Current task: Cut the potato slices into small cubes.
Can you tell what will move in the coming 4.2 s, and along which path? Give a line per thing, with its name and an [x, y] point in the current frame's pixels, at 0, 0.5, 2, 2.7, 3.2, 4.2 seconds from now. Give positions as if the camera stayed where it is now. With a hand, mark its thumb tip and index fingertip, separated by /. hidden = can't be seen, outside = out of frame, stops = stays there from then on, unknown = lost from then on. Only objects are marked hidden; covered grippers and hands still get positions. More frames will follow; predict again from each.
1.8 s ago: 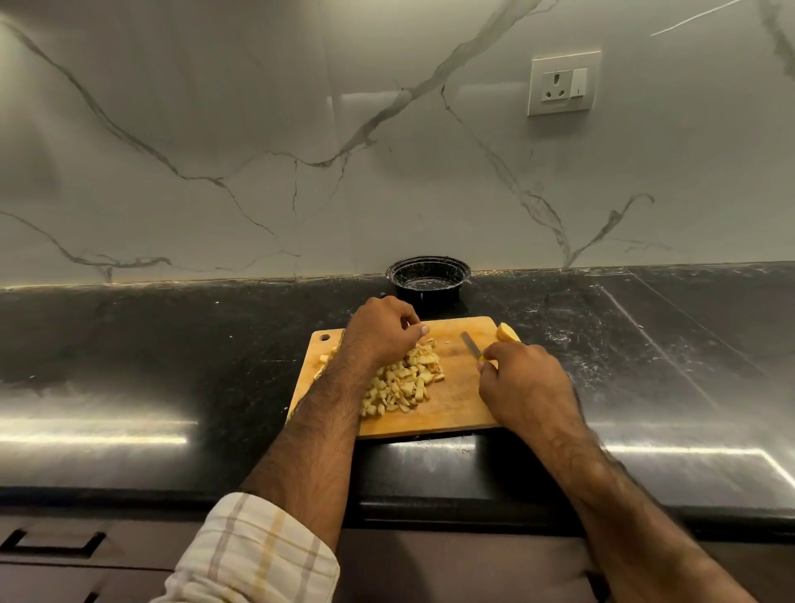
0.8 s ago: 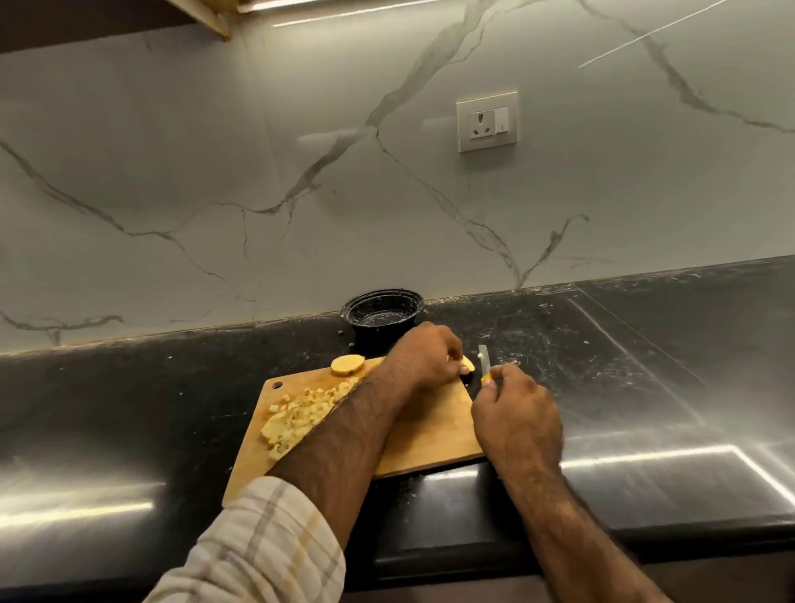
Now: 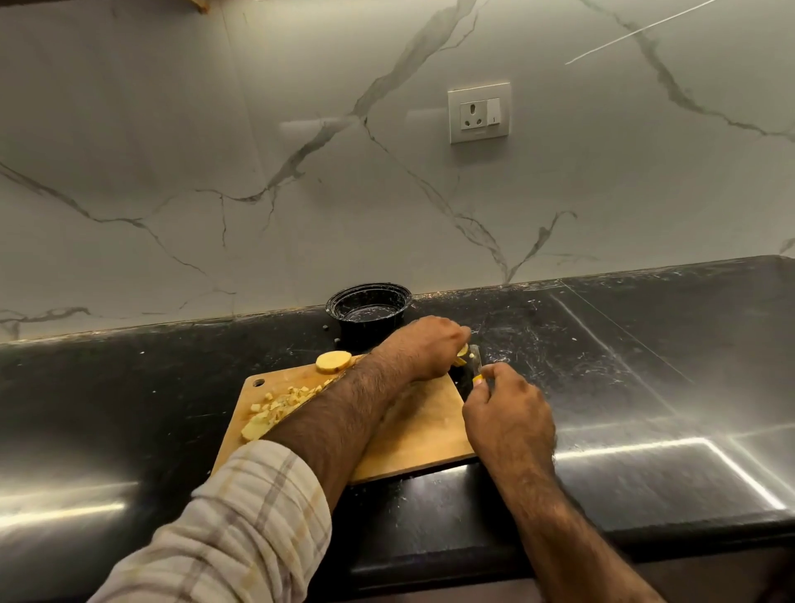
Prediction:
small yellow-handled knife: [477, 374] [476, 377] [452, 382] [438, 372] [426, 396] [422, 383]
potato slice: [462, 352] [465, 355] [432, 366] [422, 366] [418, 371] [397, 379]
left hand: [451, 346]/[456, 344] [463, 349]/[460, 342] [418, 363]/[426, 355] [403, 359]/[412, 358] [398, 361]/[407, 358] [382, 375]/[400, 371]
right hand: [481, 375]/[485, 366] [479, 378]/[483, 370] [448, 383]/[454, 371] [446, 375]/[445, 366] [423, 397]/[426, 396] [422, 390]/[429, 386]

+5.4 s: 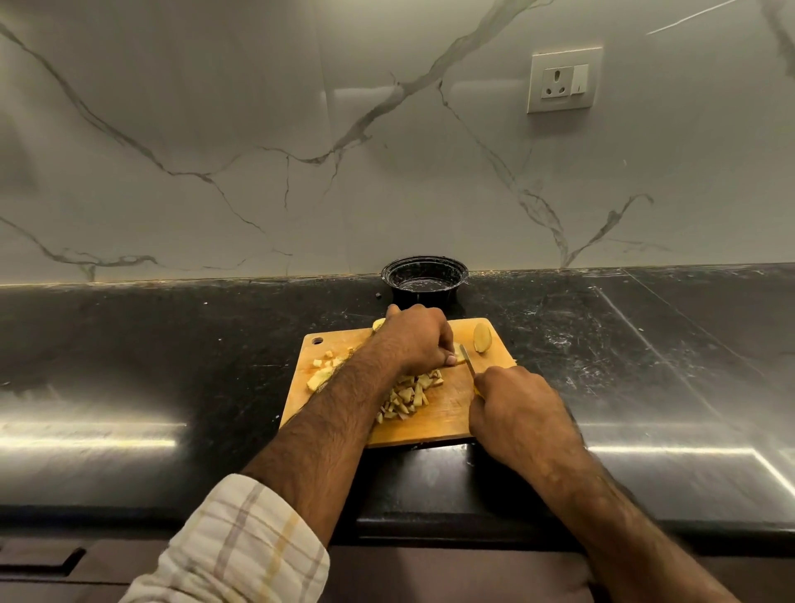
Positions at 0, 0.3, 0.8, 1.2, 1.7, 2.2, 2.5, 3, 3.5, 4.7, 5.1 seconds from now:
small yellow-handled knife: [475, 375] [474, 375] [464, 356] [476, 374] [456, 353] [474, 378] [453, 361] [477, 390] [499, 370] [492, 370] [484, 370]
left hand: [455, 355]/[450, 350] [451, 357]/[451, 351] [451, 356]/[451, 352] [451, 356]/[448, 352] [446, 358]/[448, 353] [446, 354]/[443, 352] [444, 354]/[443, 351] [444, 351]/[439, 350] [467, 349]/[448, 347] [474, 359]/[456, 338] [454, 350]/[456, 341]
right hand: [478, 395]/[478, 398] [475, 385]/[475, 384] [466, 379]/[467, 377] [479, 384]/[480, 385] [461, 378]/[460, 372] [478, 392]/[480, 387] [462, 384]/[463, 383] [484, 399]/[477, 381] [500, 374]/[501, 371] [493, 372]/[493, 367] [483, 376]/[488, 371]

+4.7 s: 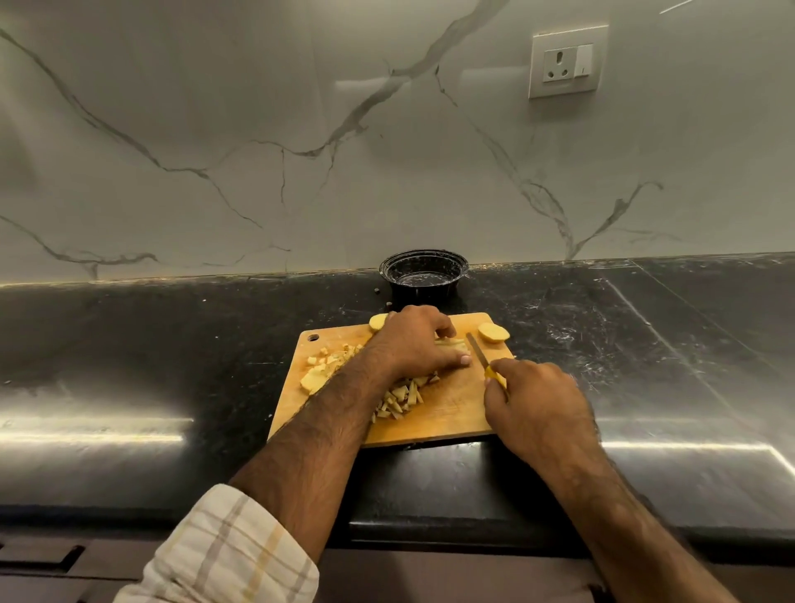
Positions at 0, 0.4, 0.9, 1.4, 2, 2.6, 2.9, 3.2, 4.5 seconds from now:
small yellow-handled knife: [488, 368] [481, 368] [472, 364] [485, 378] [471, 379] [460, 359] [463, 371] [479, 378] [475, 364]
left hand: [471, 355]/[454, 335] [452, 346]/[454, 338] [458, 345]/[455, 341] [455, 344]/[452, 337] [453, 346]/[454, 343] [447, 350]/[448, 342] [447, 344]/[448, 341] [443, 344]/[446, 340] [435, 323]/[431, 321]
right hand: [489, 370]/[490, 364] [480, 374]/[485, 369] [475, 374]/[470, 371] [487, 389]/[491, 394] [477, 397]/[478, 404] [462, 369]/[466, 376] [466, 384]/[468, 386] [479, 390]/[480, 380] [480, 374]/[484, 387]

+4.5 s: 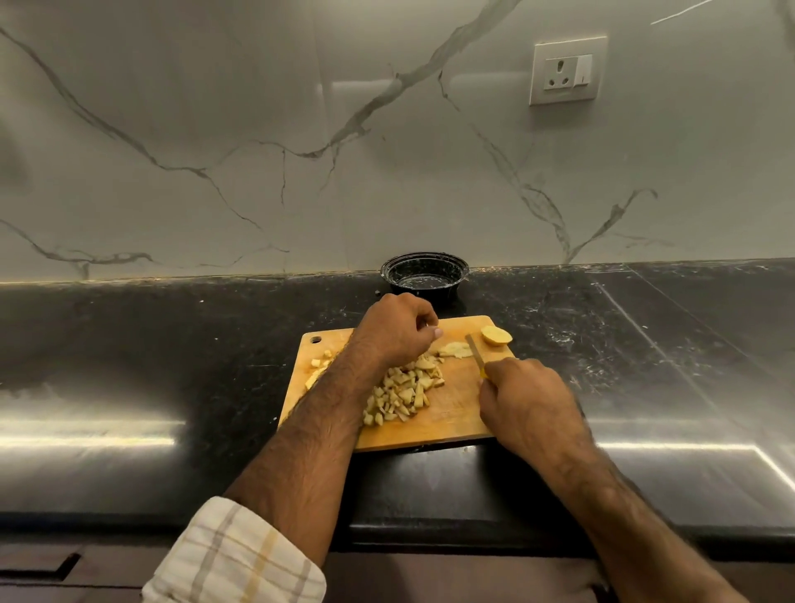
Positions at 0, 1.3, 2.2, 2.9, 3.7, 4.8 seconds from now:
small yellow-handled knife: [482, 367] [487, 376] [533, 362] [498, 364] [501, 366] [485, 364]
potato slice: [456, 351] [438, 356] hidden hidden hidden hidden
potato slice: [496, 334] [496, 334] [505, 336] [466, 344] [469, 351] [474, 352]
left hand: [439, 326]/[436, 323] [430, 321]/[439, 314] [508, 340]/[510, 332] [467, 352]/[465, 329] [475, 349]/[456, 340] [474, 349]/[475, 343]
right hand: [487, 377]/[490, 390] [489, 377]/[489, 383] [540, 366]/[538, 384] [492, 369]/[501, 357] [496, 368]/[504, 359] [491, 378]/[489, 380]

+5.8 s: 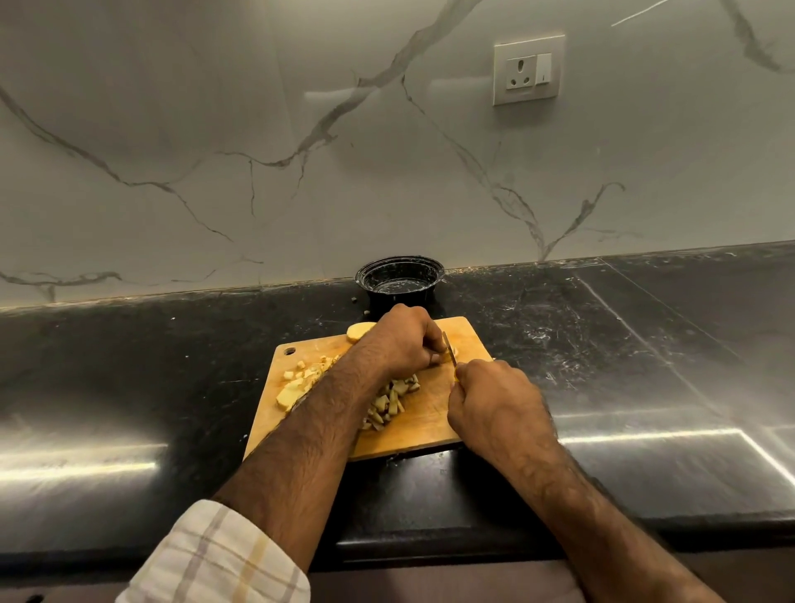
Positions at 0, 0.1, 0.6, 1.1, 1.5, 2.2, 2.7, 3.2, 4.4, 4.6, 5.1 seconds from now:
small yellow-handled knife: [455, 366] [454, 364] [455, 368] [445, 360] [447, 371] [455, 358] [472, 354] [464, 353] [452, 362] [456, 373] [452, 366]
left hand: [437, 355]/[444, 347] [436, 355]/[442, 349] [438, 356]/[443, 346] [434, 357]/[438, 351] [432, 358]/[435, 348] [431, 357]/[433, 350] [439, 359]/[443, 338] [451, 338]/[429, 331] [442, 355]/[441, 346] stops
right hand: [459, 378]/[459, 386] [460, 380]/[460, 386] [455, 371]/[458, 378] [450, 376]/[450, 372] [446, 372]/[448, 372] [455, 361]/[460, 361] [469, 355]/[478, 351] [463, 356]/[472, 351] [457, 375]/[458, 372] [463, 392]/[464, 391] [453, 373]/[459, 383]

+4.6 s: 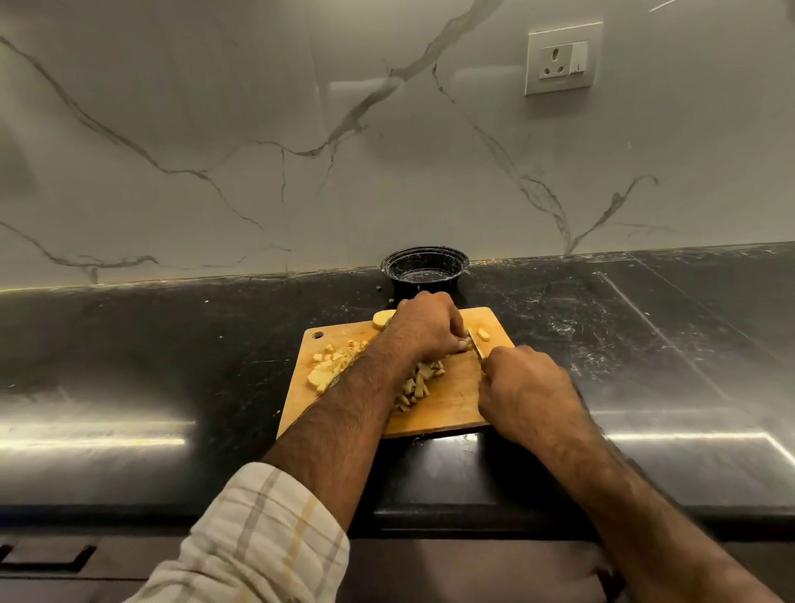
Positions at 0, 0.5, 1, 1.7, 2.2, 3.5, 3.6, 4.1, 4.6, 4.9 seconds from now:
small yellow-handled knife: [482, 361] [478, 353] [482, 368] [467, 347] [494, 356] [509, 355] [507, 357] [524, 354] [510, 354] [506, 362]
potato slice: [470, 343] [465, 343] [469, 339] [470, 335] [469, 342] [473, 332] [481, 340] [489, 350] [487, 342] [491, 351]
left hand: [467, 344]/[465, 336] [461, 343]/[461, 334] [462, 343]/[461, 337] [455, 341]/[461, 336] [455, 341]/[458, 336] [470, 331]/[468, 317] [476, 338]/[475, 318] [492, 335]/[478, 332] [485, 334]/[486, 331] [487, 333]/[485, 332]
right hand: [488, 379]/[489, 378] [479, 359]/[484, 370] [488, 388]/[487, 379] [472, 354]/[474, 352] [495, 359]/[498, 356] [508, 357]/[513, 353] [507, 357]/[513, 348] [524, 355]/[528, 360] [509, 351]/[513, 352] [508, 363]/[513, 361]

